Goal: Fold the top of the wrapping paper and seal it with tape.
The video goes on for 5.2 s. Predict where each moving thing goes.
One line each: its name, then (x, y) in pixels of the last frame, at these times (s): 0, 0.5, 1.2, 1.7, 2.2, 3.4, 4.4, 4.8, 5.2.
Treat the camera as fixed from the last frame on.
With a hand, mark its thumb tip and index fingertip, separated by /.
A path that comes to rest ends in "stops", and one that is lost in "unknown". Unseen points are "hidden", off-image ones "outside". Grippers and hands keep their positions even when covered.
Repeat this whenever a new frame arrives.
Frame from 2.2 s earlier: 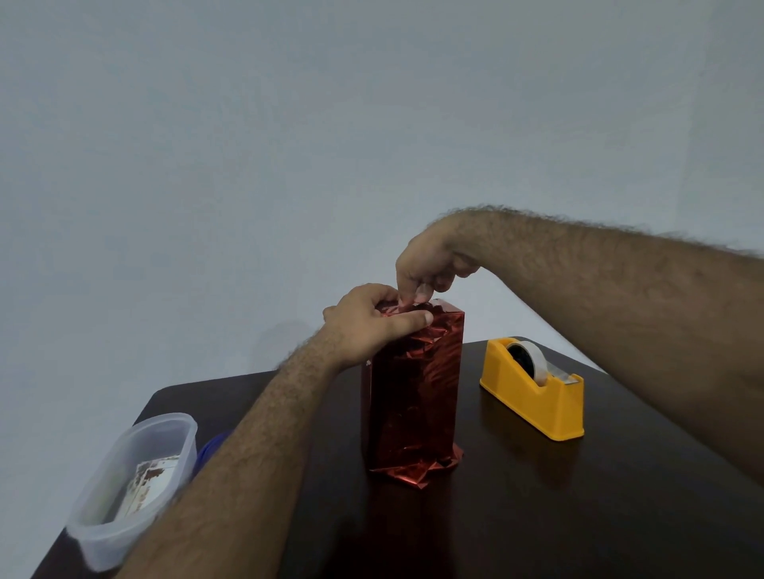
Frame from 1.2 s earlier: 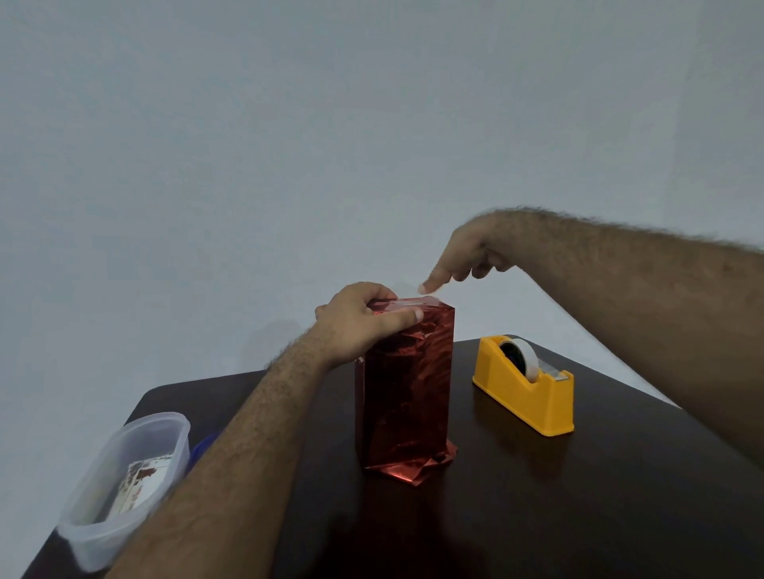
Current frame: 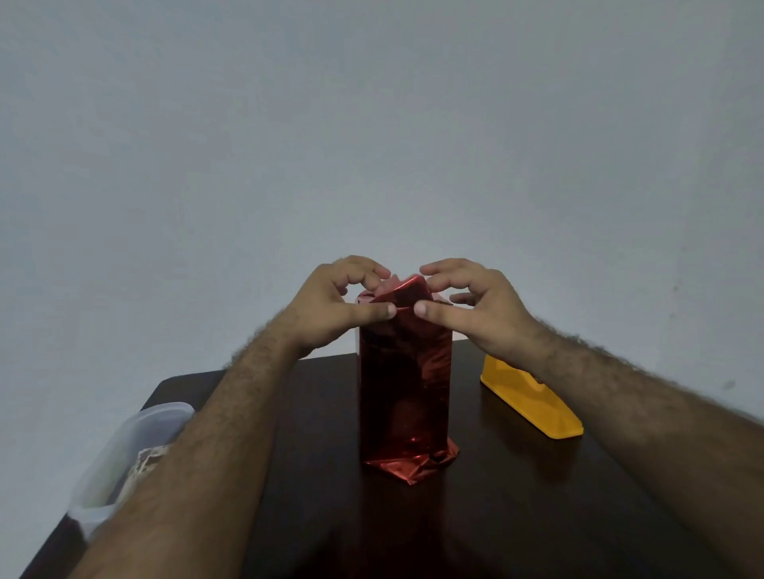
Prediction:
left hand: (392, 314)/(381, 302) (356, 256)/(361, 256) (377, 294)/(358, 266) (378, 296)/(385, 278) (389, 282)/(382, 275) (382, 281)/(383, 287) (405, 283)/(394, 280) (411, 281)/(400, 292) (393, 278)/(385, 291)
right hand: (417, 306)/(419, 288) (413, 271)/(407, 278) (357, 325)/(463, 235) (406, 335)/(420, 273) (399, 286)/(408, 302) (409, 280)/(399, 276) (429, 246)/(423, 270) (415, 281)/(417, 286) (408, 276)/(411, 277)

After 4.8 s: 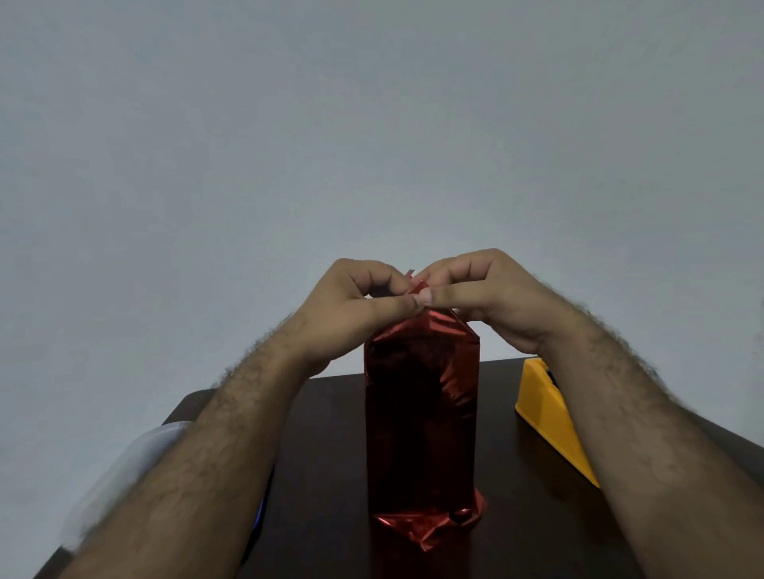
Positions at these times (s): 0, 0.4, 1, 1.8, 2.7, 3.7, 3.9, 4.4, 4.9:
left hand: (419, 302)/(408, 313) (403, 296)/(393, 312) (416, 307)/(394, 274) (404, 303)/(426, 314) (409, 311)/(417, 331) (426, 314)/(444, 331) (425, 314)/(440, 333) (418, 312)/(432, 333) (412, 310)/(423, 333)
right hand: (423, 302)/(428, 306) (421, 295)/(424, 295) (424, 314)/(429, 305) (426, 321)/(437, 290) (562, 344)/(561, 338) (609, 419)/(627, 421) (611, 411)/(614, 414) (626, 411)/(626, 411) (626, 440)/(627, 430)

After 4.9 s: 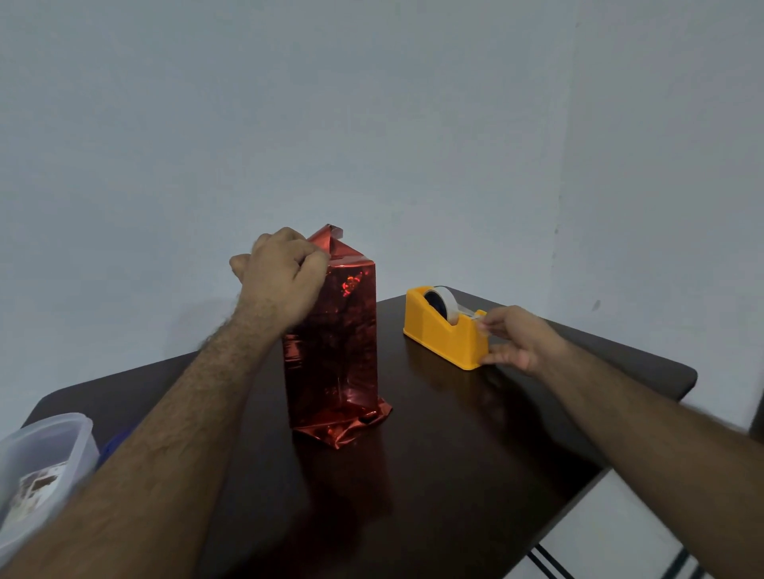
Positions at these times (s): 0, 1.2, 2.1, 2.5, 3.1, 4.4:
piece of clear tape: (479, 318) (380, 217) (343, 254) (348, 257) hidden hidden
left hand: (311, 250)/(322, 272) (312, 252)/(324, 275) (311, 250)/(330, 269) (311, 251)/(329, 272) (311, 250)/(327, 272) (346, 241)/(351, 245)
right hand: (479, 331)/(480, 325) (389, 214)/(386, 213) (354, 255)/(357, 249) (353, 254)/(359, 244) (367, 227)/(392, 252) (455, 341)/(490, 302)

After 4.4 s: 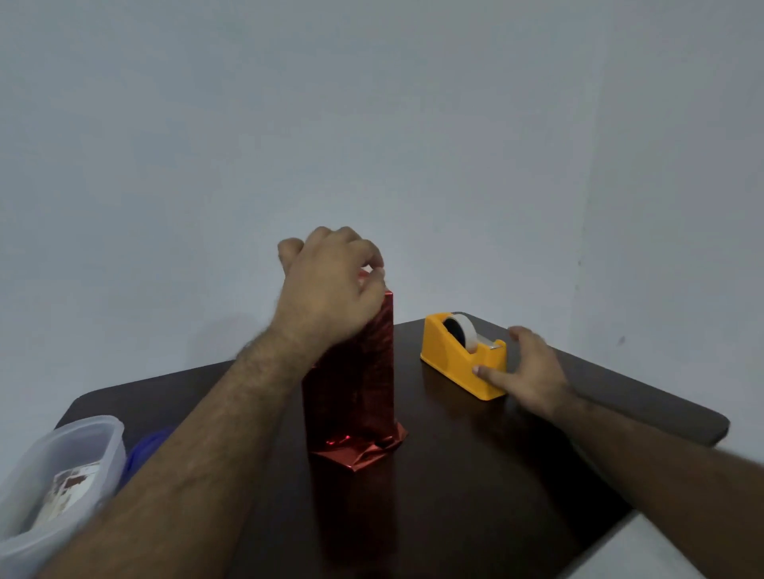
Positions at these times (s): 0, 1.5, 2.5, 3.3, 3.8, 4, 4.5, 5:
box wrapped in red foil paper: (351, 377) (354, 347) (354, 347) (354, 347) (354, 347) (354, 347) (354, 367) (348, 369)
piece of clear tape: hidden hidden hidden (509, 410) (525, 330) (509, 312) (314, 215) (309, 277)
left hand: (375, 270)/(379, 273) (487, 342)/(485, 342) (508, 370)/(482, 365) (504, 395)/(482, 385) (520, 344)/(521, 346) (498, 310)/(502, 315) (311, 234)/(313, 238) (296, 274)/(299, 280)
right hand: (474, 371)/(510, 334) (476, 385)/(501, 380) (508, 398)/(493, 382) (516, 382)/(493, 378) (512, 380)/(498, 363) (512, 352)/(504, 324) (347, 255)/(360, 269) (324, 294)/(342, 292)

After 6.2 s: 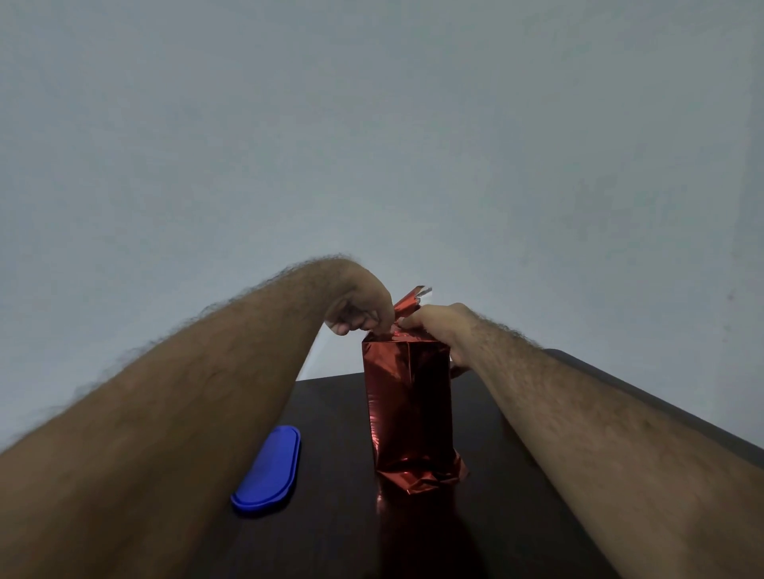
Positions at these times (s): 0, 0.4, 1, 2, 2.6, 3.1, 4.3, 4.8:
left hand: (378, 334)/(375, 328) (377, 338)/(370, 333) (382, 336)/(343, 345) (400, 318)/(398, 305) (395, 313)/(393, 304) (398, 316)/(394, 304) (405, 319)/(403, 305) (398, 304)/(396, 296)
right hand: (392, 326)/(407, 328) (391, 327)/(408, 328) (395, 330)/(412, 331) (402, 318)/(409, 318) (421, 276)/(420, 268) (423, 299)/(423, 286) (414, 310)/(418, 289) (409, 312)/(413, 290)

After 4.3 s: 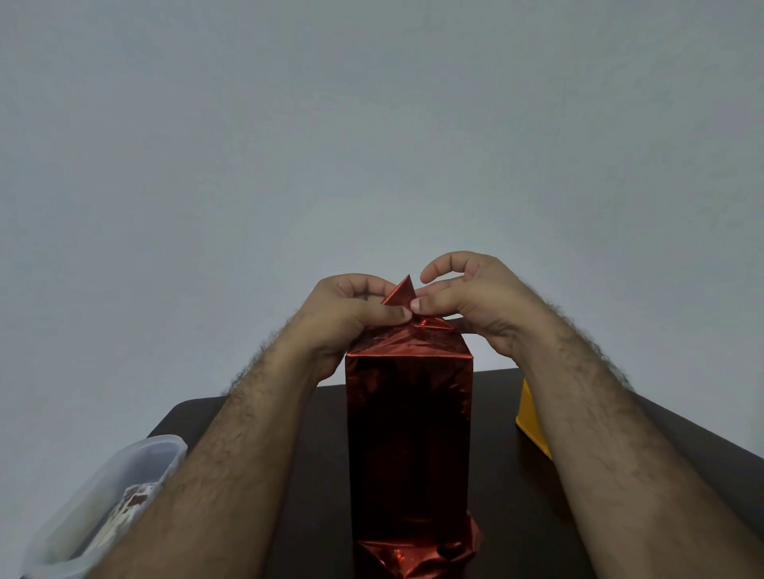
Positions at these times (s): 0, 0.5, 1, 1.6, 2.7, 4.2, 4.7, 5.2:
left hand: (405, 325)/(403, 305) (396, 303)/(394, 293) (394, 303)/(385, 290) (391, 303)/(394, 286) (392, 318)/(406, 313) (376, 312)/(387, 283) (408, 334)/(414, 333) (422, 338)/(426, 331)
right hand: (417, 312)/(423, 284) (410, 315)/(417, 285) (407, 316)/(407, 297) (410, 305)/(408, 292) (407, 337)/(410, 310) (436, 338)/(411, 329) (450, 336)/(422, 330) (462, 339)/(437, 332)

